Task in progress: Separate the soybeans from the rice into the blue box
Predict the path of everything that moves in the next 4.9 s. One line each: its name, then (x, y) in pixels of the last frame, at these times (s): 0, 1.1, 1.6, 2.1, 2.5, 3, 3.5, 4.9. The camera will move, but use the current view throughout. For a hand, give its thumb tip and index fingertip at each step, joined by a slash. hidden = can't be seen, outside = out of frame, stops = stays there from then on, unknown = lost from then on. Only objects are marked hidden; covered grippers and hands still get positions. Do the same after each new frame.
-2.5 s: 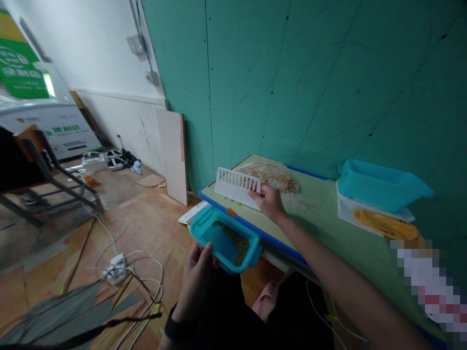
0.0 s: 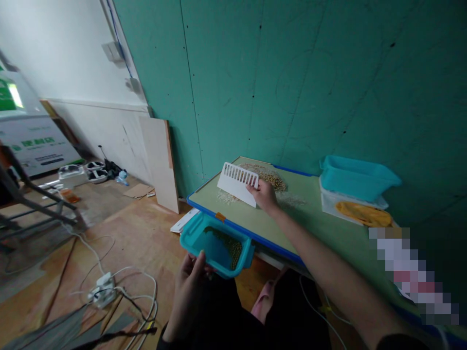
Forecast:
blue plastic box with soybeans: (217, 244) (216, 244) (216, 244) (216, 243) (221, 246) (226, 247) (227, 248) (222, 251)
white slotted plastic scraper: (238, 184) (231, 188) (227, 190) (223, 194) (223, 197) (232, 201) (235, 213) (219, 200)
left hand: (205, 253)/(204, 262) (205, 254)/(203, 262) (203, 254)/(205, 259) (207, 247)/(207, 255) (209, 248)/(209, 255) (213, 247)/(214, 255) (213, 245)/(213, 255) (210, 258)/(210, 266)
right hand: (247, 186)/(248, 186) (241, 190)/(241, 189) (238, 192)/(238, 191) (235, 195)/(234, 194) (234, 198)/(232, 195) (244, 207)/(244, 206) (250, 226)/(247, 227) (232, 214)/(230, 208)

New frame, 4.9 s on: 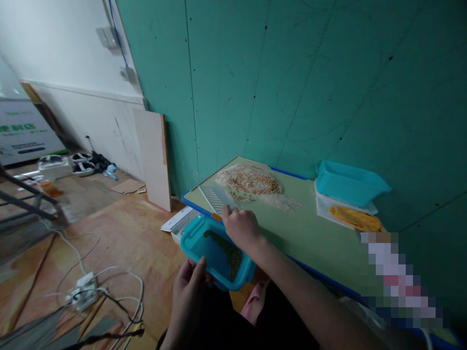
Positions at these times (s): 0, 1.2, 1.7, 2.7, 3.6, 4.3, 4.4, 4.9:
white slotted plastic scraper: (216, 199) (265, 193) (266, 182) (247, 182) (244, 183) (240, 186) (240, 187) (237, 189)
right hand: (229, 215)/(227, 208) (279, 199)/(275, 196) (277, 189)/(277, 189) (257, 189)/(260, 191) (255, 189)/(257, 191) (251, 192)/(252, 192) stops

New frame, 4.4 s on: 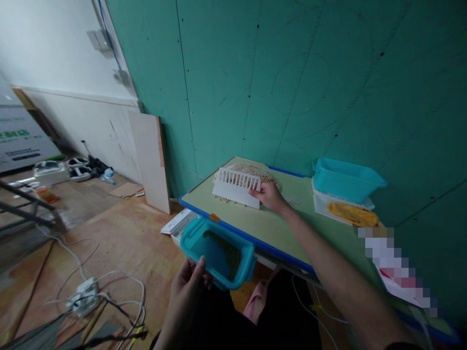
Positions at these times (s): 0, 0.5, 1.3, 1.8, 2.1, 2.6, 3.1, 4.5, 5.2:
white slotted plastic scraper: (237, 188) (234, 190) (232, 192) (283, 196) (285, 206) (289, 210) (292, 212) (285, 214) (258, 210)
right hand: (247, 192)/(249, 192) (247, 194)/(247, 195) (244, 198)/(244, 196) (295, 205)/(297, 208) (298, 215)/(299, 222) (300, 221)/(303, 229) (305, 223)/(309, 234) (297, 226)/(300, 234) (270, 222)/(272, 228)

